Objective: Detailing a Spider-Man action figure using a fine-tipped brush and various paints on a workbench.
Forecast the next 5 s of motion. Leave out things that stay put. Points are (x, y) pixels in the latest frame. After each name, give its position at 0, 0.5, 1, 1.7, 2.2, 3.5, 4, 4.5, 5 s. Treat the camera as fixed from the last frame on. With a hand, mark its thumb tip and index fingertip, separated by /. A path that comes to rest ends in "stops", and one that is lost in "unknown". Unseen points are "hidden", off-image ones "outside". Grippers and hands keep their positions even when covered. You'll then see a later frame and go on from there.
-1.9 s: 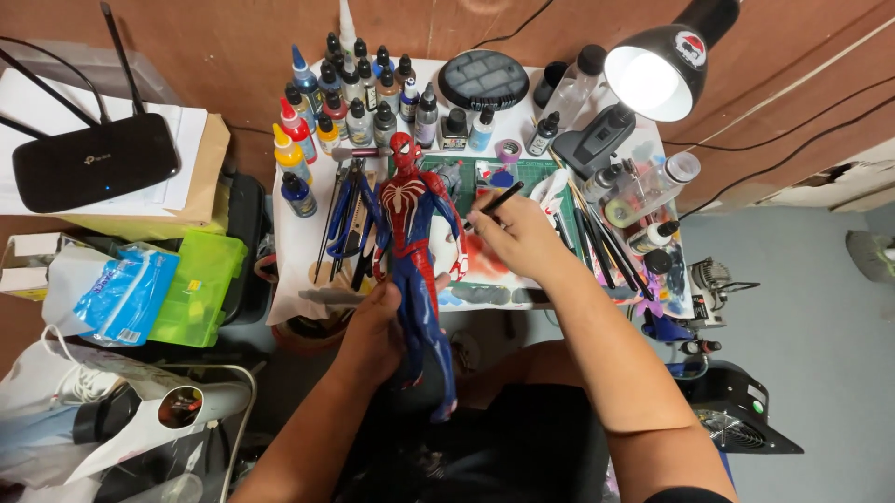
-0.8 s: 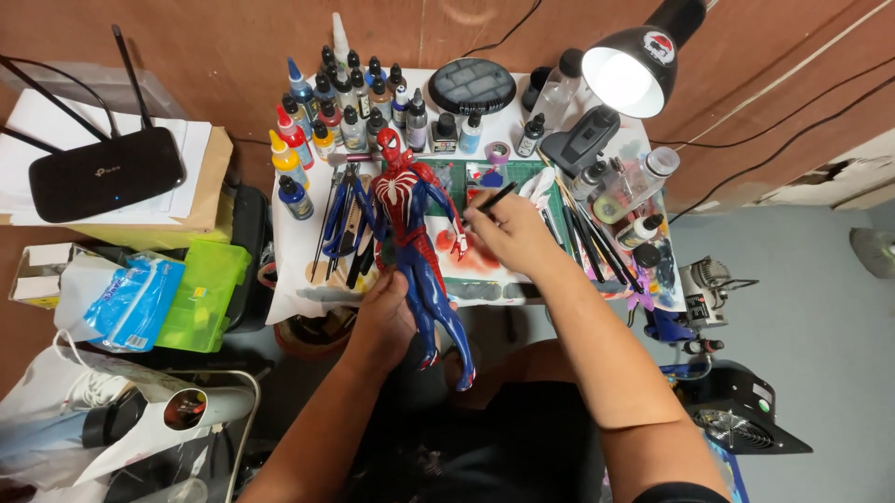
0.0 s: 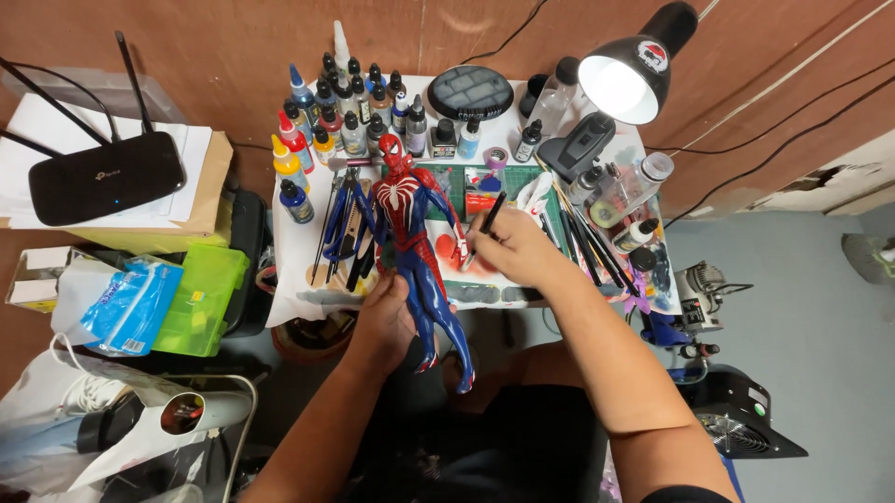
black-handled paintbrush: (485, 228) (496, 237) (501, 245) (495, 228) (503, 228) (570, 235) (579, 239) stops
right hand: (468, 233)/(471, 244) (474, 243)/(477, 254) (480, 248)/(483, 259) (479, 236)/(491, 242) (484, 244)/(489, 245) (557, 236)/(566, 244) (565, 238)/(570, 253) (561, 246)/(566, 252) (561, 243)/(565, 250)

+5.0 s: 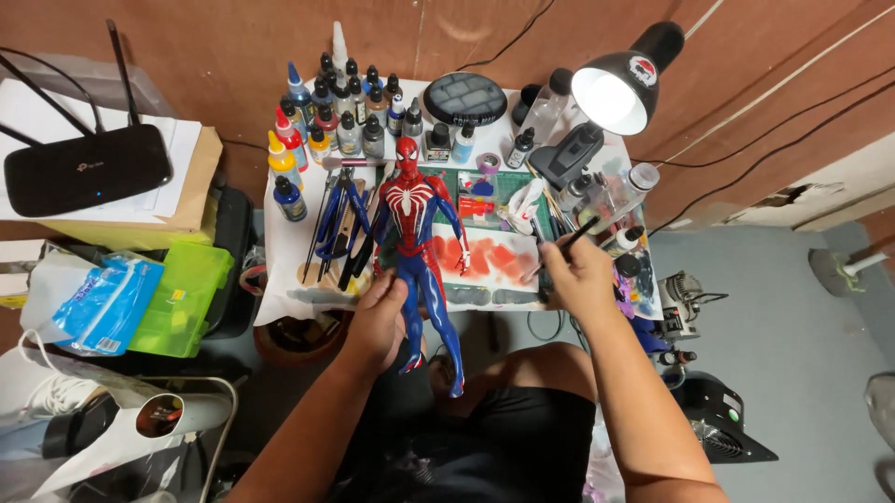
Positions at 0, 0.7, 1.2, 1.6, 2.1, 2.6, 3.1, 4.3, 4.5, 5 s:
Spider-Man action figure: (414, 251) (413, 253) (415, 253) (414, 254) (421, 277) (445, 339) (454, 349) stops
black-handled paintbrush: (562, 247) (566, 245) (564, 245) (568, 249) (644, 251) (724, 402) (698, 404) (669, 434) (667, 451) (668, 442)
left hand: (404, 272)/(414, 259) (404, 275)/(414, 260) (405, 278)/(415, 263) (407, 277)/(415, 258) (407, 299)/(419, 278) (413, 365)/(429, 347) (421, 370)/(429, 361) (418, 369)/(434, 353) (420, 369)/(435, 356) (420, 372)/(438, 360)
right hand: (551, 248)/(554, 255) (548, 245)/(554, 247) (546, 246)/(550, 249) (558, 245)/(558, 252) (617, 246)/(621, 238) (664, 391)/(653, 366) (639, 390)/(628, 375) (627, 423)/(613, 395) (622, 434)/(607, 409) (622, 424)/(608, 403)

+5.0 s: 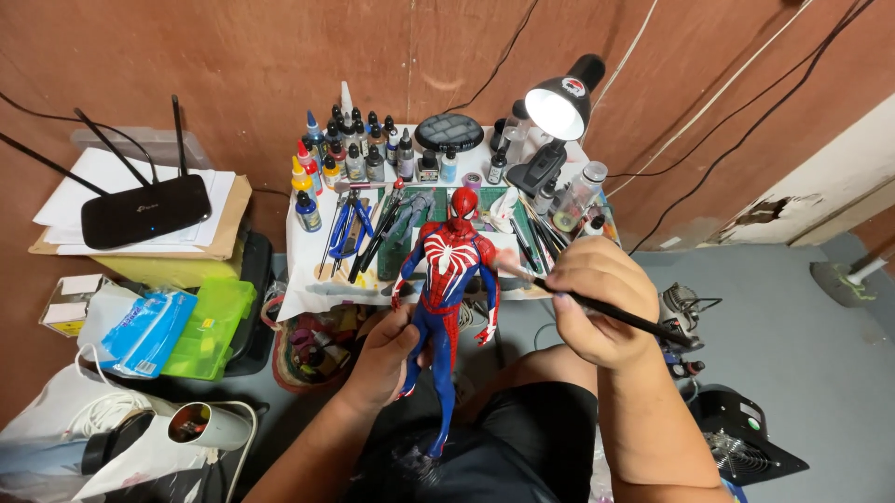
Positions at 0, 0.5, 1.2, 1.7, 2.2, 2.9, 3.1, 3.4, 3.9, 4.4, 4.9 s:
black-handled paintbrush: (590, 303) (612, 265) (595, 269) (582, 260) (585, 265) (579, 259) (586, 254) (575, 250) (548, 304) (538, 304) (521, 305)
left hand: (417, 327)/(432, 320) (415, 328)/(433, 322) (411, 325)/(431, 314) (417, 322)/(430, 320) (415, 321)/(433, 313) (416, 322)/(434, 309) (416, 323)/(435, 307) (418, 321)/(434, 315) (438, 325)/(426, 303) (438, 329)/(427, 300) (440, 329)/(426, 295)
right hand: (555, 294)/(546, 285) (587, 256)/(573, 253) (574, 262)/(563, 254) (563, 250)/(553, 247) (561, 254)/(551, 251) (555, 253)/(547, 245) (563, 246)/(555, 238) (551, 242)/(542, 237) (523, 291)/(518, 282) (508, 287)/(503, 281) (498, 292)/(492, 281)

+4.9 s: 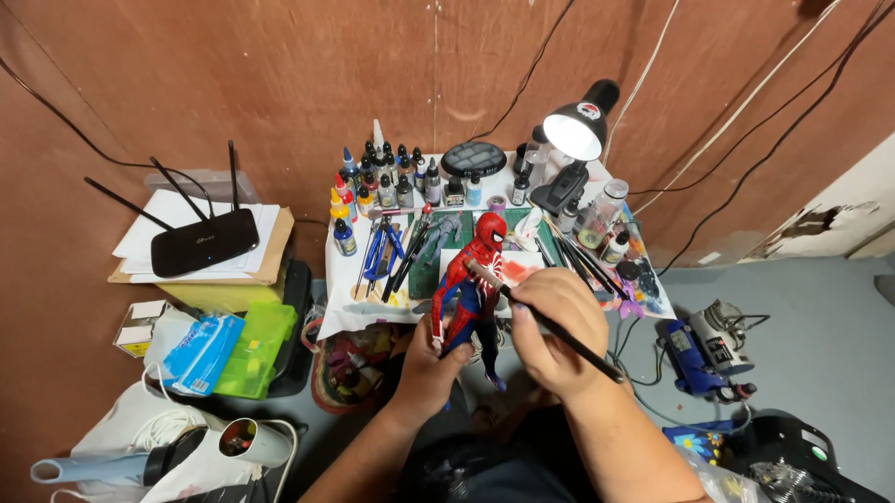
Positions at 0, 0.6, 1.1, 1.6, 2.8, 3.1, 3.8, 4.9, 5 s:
black-handled paintbrush: (541, 319) (524, 343) (576, 322) (575, 330) (600, 331) (549, 363) (529, 381) (604, 314) (613, 306)
left hand: (469, 347)/(455, 315) (470, 348)/(456, 318) (463, 349)/(449, 329) (463, 350)/(452, 324) (466, 352)/(454, 332) (468, 353)/(455, 330) (473, 352)/(455, 333) (469, 361)/(459, 325) (469, 356)/(459, 341)
right hand: (519, 306)/(514, 296) (506, 332)/(500, 312) (552, 307)/(546, 300) (546, 316)/(538, 311) (566, 312)/(556, 308) (529, 351)/(523, 336) (504, 365)/(502, 349) (582, 305)/(567, 301) (593, 295)/(581, 291)

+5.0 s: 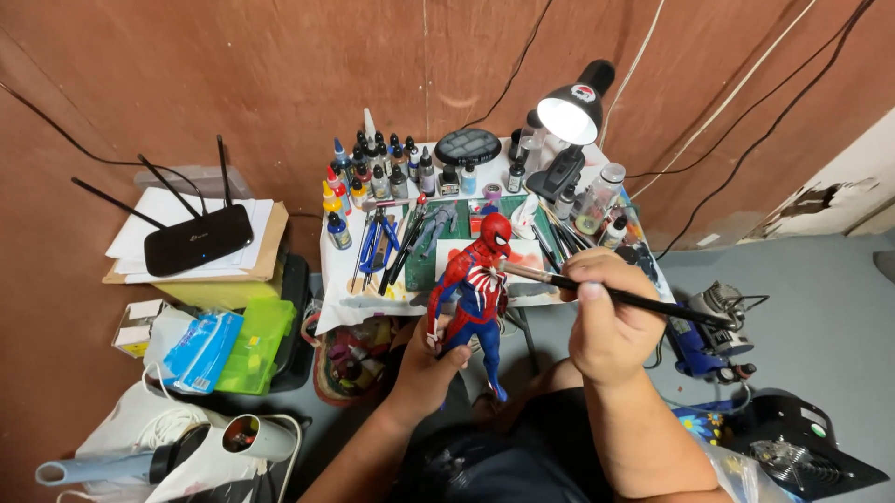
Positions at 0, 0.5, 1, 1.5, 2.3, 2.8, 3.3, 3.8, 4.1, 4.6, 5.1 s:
black-handled paintbrush: (613, 293) (534, 340) (530, 343) (573, 306) (623, 310) (592, 298) (590, 297) (591, 300) (593, 297) (611, 286) (619, 272)
left hand: (468, 347)/(458, 332) (468, 350)/(457, 328) (468, 351)/(460, 324) (470, 350)/(462, 336) (460, 340)/(466, 336) (466, 351)/(473, 349) (468, 350)/(476, 342) (468, 353)/(474, 354) stops
right hand: (592, 282)/(580, 279) (513, 327)/(510, 312) (506, 334)/(501, 320) (543, 289)/(534, 286) (596, 290)/(584, 287) (565, 284)/(557, 283) (559, 281)/(551, 282) (557, 284)/(553, 283) (562, 283)/(556, 283) (583, 271)/(573, 275) (595, 259)/(584, 264)

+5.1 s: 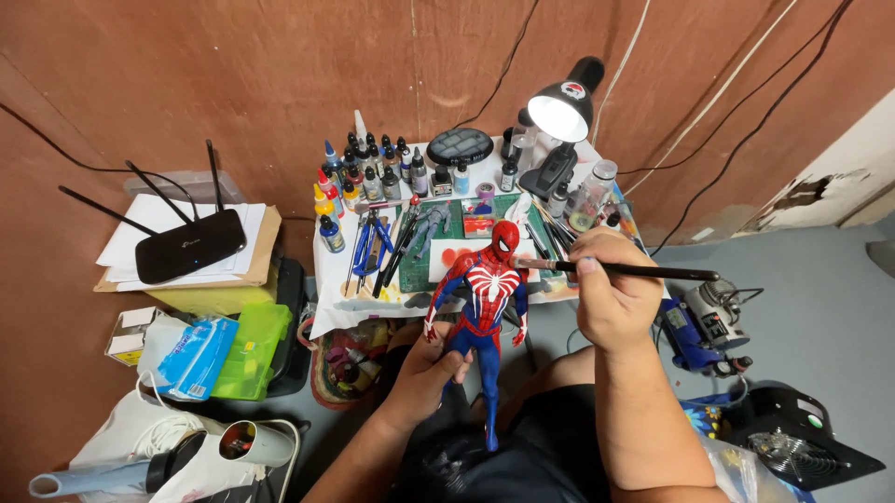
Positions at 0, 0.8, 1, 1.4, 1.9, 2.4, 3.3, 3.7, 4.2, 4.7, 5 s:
Spider-Man action figure: (480, 323) (424, 245) (411, 214) (418, 214) (425, 237) (430, 249) (454, 282) (456, 283) (452, 280) stops
black-handled paintbrush: (613, 268) (651, 258) (656, 262) (641, 275) (647, 279) (643, 277) (616, 216) (599, 235) (592, 230) (588, 238) (580, 242)
left hand: (460, 349)/(467, 351) (415, 274)/(428, 270) (400, 244)/(412, 237) (406, 244)/(418, 227) (408, 257)/(418, 224) (408, 265)/(423, 239) (430, 293)/(448, 268) (431, 293)/(453, 269) (429, 297)/(451, 273) (424, 291)/(453, 284) (425, 294)/(455, 288)
right hand: (588, 256)/(578, 261) (639, 244)/(627, 246) (640, 249)/(629, 246) (622, 264)/(616, 248) (630, 270)/(626, 256) (619, 267)/(622, 252) (580, 204)/(570, 203) (557, 218)/(553, 217) (554, 215)/(551, 211) (554, 219)/(548, 214) (541, 224)/(537, 216)

